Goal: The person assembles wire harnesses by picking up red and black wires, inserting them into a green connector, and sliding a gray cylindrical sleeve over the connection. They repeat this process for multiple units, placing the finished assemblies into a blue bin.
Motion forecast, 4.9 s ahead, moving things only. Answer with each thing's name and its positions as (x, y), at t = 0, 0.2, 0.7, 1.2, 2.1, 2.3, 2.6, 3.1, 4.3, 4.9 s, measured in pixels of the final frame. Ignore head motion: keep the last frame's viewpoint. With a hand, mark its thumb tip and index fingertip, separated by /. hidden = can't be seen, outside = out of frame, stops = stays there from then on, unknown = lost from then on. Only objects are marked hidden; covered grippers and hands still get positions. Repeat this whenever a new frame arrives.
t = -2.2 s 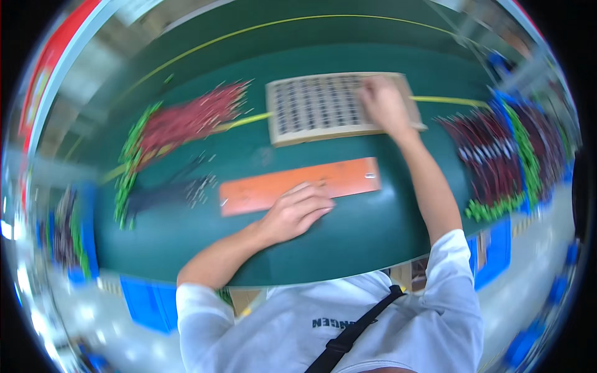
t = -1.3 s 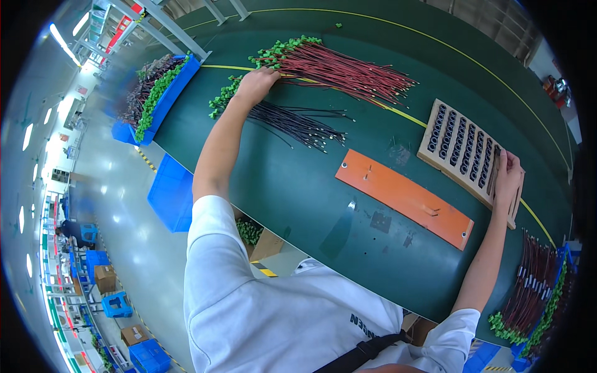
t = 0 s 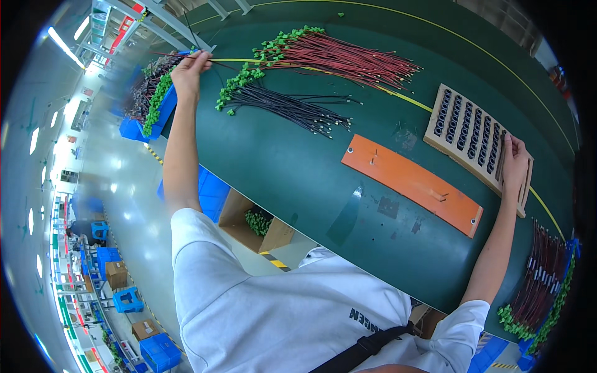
red wire with green connector: (191, 63) (180, 54) (423, 159) (423, 209) (419, 194) (422, 193) (420, 193) (416, 202) (407, 198) (437, 207)
black wire with green connector: (198, 48) (189, 48) (415, 159) (422, 208) (420, 194) (422, 193) (420, 193) (416, 202) (408, 197) (437, 207)
gray cylindrical sleeve: hidden hidden (472, 191) (482, 220) (479, 217) (476, 216) (474, 217) (468, 216) (451, 207) (452, 211)
left hand: (203, 54)/(205, 50) (186, 42)/(190, 38) (416, 165)/(402, 174) (427, 207)/(419, 217) (429, 200)/(427, 203) (429, 198)/(427, 201) (428, 194)/(426, 195) (429, 206)/(427, 208) (428, 206)/(429, 206) (430, 207)/(426, 212)
right hand: (508, 135)/(510, 136) (505, 134)/(507, 135) (460, 189)/(455, 169) (474, 205)/(486, 186) (472, 208)/(470, 194) (467, 208)/(471, 192) (463, 209)/(473, 190) (456, 208)/(466, 190) (461, 209)/(462, 187) (467, 209)/(448, 197)

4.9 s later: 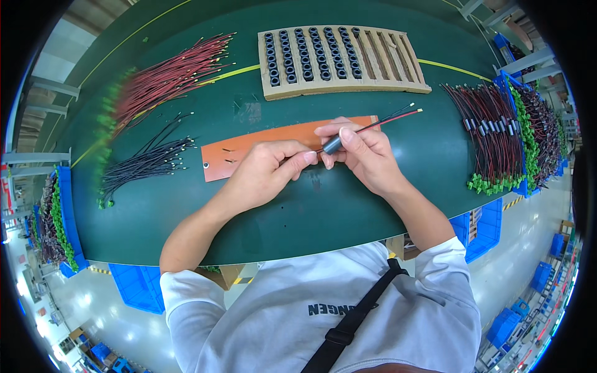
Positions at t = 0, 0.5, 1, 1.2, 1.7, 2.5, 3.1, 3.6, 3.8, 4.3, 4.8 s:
red wire with green connector: (315, 152) (322, 122) (316, 132) (317, 133) (326, 129) (323, 127) (323, 128) (310, 119) (304, 116) (270, 94) (235, 126)
black wire with green connector: (315, 151) (322, 121) (314, 131) (315, 132) (325, 129) (321, 129) (322, 131) (315, 128) (307, 120) (284, 82) (235, 127)
gray cylindrical sleeve: (333, 145) (293, 131) (291, 135) (292, 136) (296, 133) (294, 136) (292, 142) (288, 135) (288, 131) (285, 145) (277, 146)
left hand: (308, 157)/(311, 162) (244, 174)/(242, 150) (215, 164)/(214, 147) (214, 156)/(214, 143) (224, 155)/(225, 146) (220, 165)/(221, 154) (222, 166)/(223, 155) (228, 165)/(227, 147) (228, 165)/(226, 146) (262, 140)/(282, 119) (176, 119)/(186, 99)
right hand: (347, 131)/(320, 133) (307, 116)/(281, 124) (302, 123)/(278, 128) (305, 124)/(281, 130) (309, 123)/(287, 129) (304, 125)/(290, 129) (301, 130)/(286, 135) (281, 139)/(272, 127) (280, 137)/(269, 130) (271, 150)/(270, 146) (267, 147)/(269, 150)

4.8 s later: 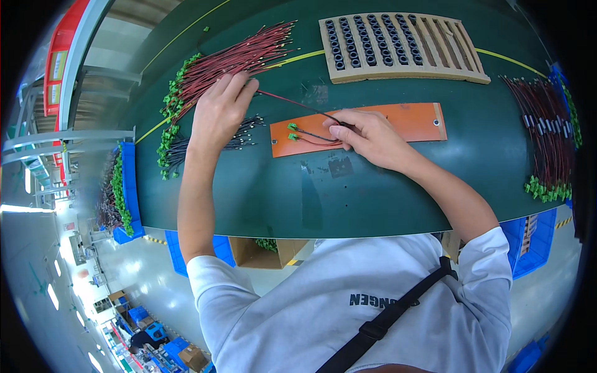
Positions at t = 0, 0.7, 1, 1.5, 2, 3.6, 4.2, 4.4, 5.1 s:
red wire with green connector: (303, 105) (314, 93) (310, 92) (316, 100) (315, 107) (350, 133) (352, 137) (350, 134) (352, 130)
black wire with green connector: (303, 106) (314, 94) (310, 93) (316, 101) (314, 108) (349, 132) (351, 135) (350, 132) (352, 129)
left hand: (245, 97)/(255, 79) (310, 137)/(302, 131) (307, 131)/(300, 126) (318, 143)/(310, 142) (333, 141)/(328, 137) (370, 128)/(374, 132) (334, 98)/(341, 94) (317, 121)/(320, 112) (339, 143)/(343, 138)
right hand: (334, 127)/(335, 131) (337, 113)/(337, 126) (335, 112)/(335, 123) (335, 110)/(337, 124) (343, 116)/(334, 120) (385, 123)/(382, 122) (387, 120)/(392, 123) stops

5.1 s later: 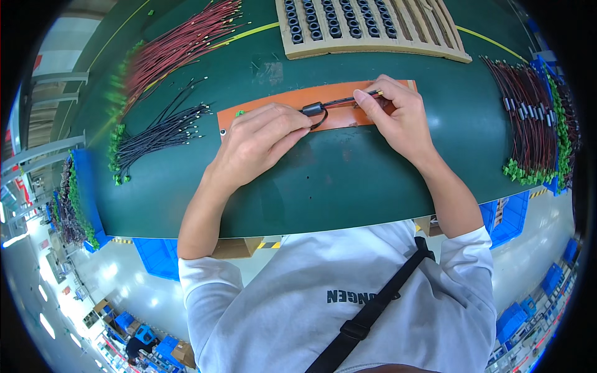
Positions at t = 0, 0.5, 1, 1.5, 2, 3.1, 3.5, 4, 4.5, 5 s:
red wire with green connector: (312, 113) (311, 111) (310, 111) (316, 109) (337, 105) (360, 94) (360, 96) (341, 107) (336, 104) (339, 109)
black wire with green connector: (312, 111) (311, 109) (310, 109) (316, 108) (337, 104) (361, 92) (360, 94) (342, 105) (336, 102) (339, 107)
gray cylindrical sleeve: (312, 109) (312, 108) (311, 110) (318, 108) (340, 105) hidden hidden (341, 104) (335, 103) (338, 108)
left hand: (298, 129)/(303, 123) (292, 120)/(301, 115) (310, 118)/(310, 104) (315, 113)/(306, 89) (337, 110)/(331, 91) (382, 101)/(380, 107) (385, 99)/(379, 106) (357, 97)/(357, 90) (333, 112)/(335, 104) (336, 120)/(342, 108)
right hand: (358, 95)/(365, 100) (359, 94)/(365, 100) (363, 99)/(372, 104) (366, 102)/(373, 105) (385, 100)/(394, 103) (391, 89)/(401, 99) (391, 90)/(402, 99) (393, 87)/(406, 96) (396, 88)/(408, 95) (393, 79)/(401, 88)

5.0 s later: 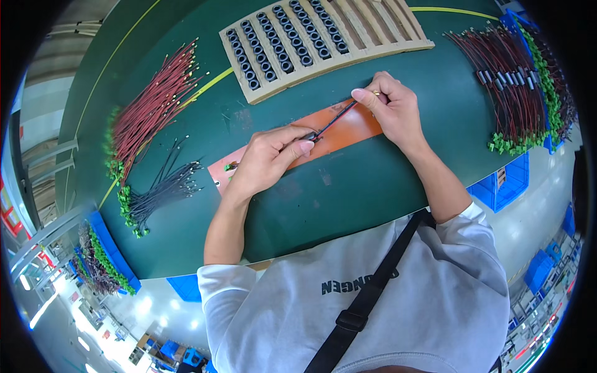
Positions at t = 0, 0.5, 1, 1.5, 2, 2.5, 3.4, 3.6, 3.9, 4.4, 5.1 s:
red wire with green connector: (310, 139) (305, 138) (302, 138) (303, 138) (306, 138) (295, 127) (300, 135) (298, 135) (274, 128) (439, 62) (527, 72)
black wire with green connector: (310, 137) (304, 136) (302, 136) (303, 136) (305, 136) (294, 125) (299, 133) (297, 134) (273, 128) (437, 60) (527, 72)
gray cylindrical sleeve: (309, 138) (304, 137) (302, 137) (304, 137) (306, 137) (294, 126) (300, 134) (297, 135) (270, 138) (434, 68) (525, 69)
left hand: (309, 151)/(313, 135) (308, 145)/(310, 123) (305, 143)/(308, 119) (310, 146)/(310, 122) (309, 141)/(309, 120) (302, 139)/(301, 126) (299, 139)/(304, 120) (290, 140)/(296, 121) (268, 144)/(254, 143) (283, 173)/(290, 176) (318, 167)/(327, 165)
right hand: (354, 95)/(365, 100) (347, 91)/(331, 103) (343, 101)/(330, 109) (344, 99)/(329, 103) (359, 93)/(333, 102) (350, 81)/(328, 91) (355, 84)/(334, 93) (347, 86)/(327, 96) (302, 144)/(280, 115) (455, 68)/(422, 55) (537, 87)/(535, 79)

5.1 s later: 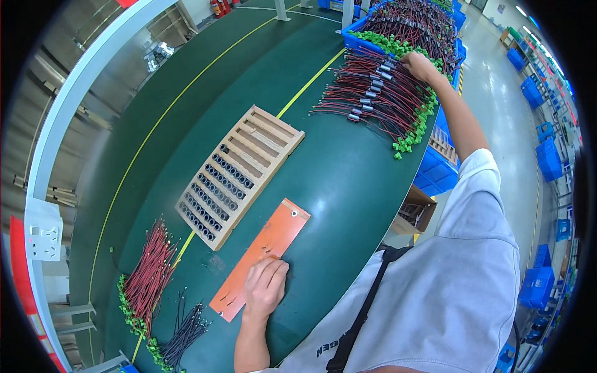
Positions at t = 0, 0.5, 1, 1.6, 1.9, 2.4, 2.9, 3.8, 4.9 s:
red wire with green connector: hidden hidden hidden hidden (127, 268) (103, 301) (181, 342) outside (256, 278)
black wire with green connector: hidden hidden hidden hidden hidden hidden hidden (138, 368) (256, 276)
gray cylindrical sleeve: (224, 148) (224, 148) (226, 138) (228, 127) (225, 133) (226, 134) (226, 134) (225, 135) (268, 230)
left hand: (283, 271)/(285, 266) (285, 271)/(286, 266) (285, 275)/(286, 268) (144, 291)/(142, 283) (133, 268)/(134, 260) (106, 305)/(102, 299) (184, 343)/(180, 340) (142, 364)/(136, 357) (256, 272)/(266, 269)
right hand: (405, 64)/(401, 60) (413, 61)/(407, 56) (236, 141)/(229, 138) (226, 127)/(228, 120) (227, 131)/(228, 125) (226, 133)/(226, 126) (225, 132)/(226, 125) (226, 131)/(225, 125) (261, 229)/(250, 229)

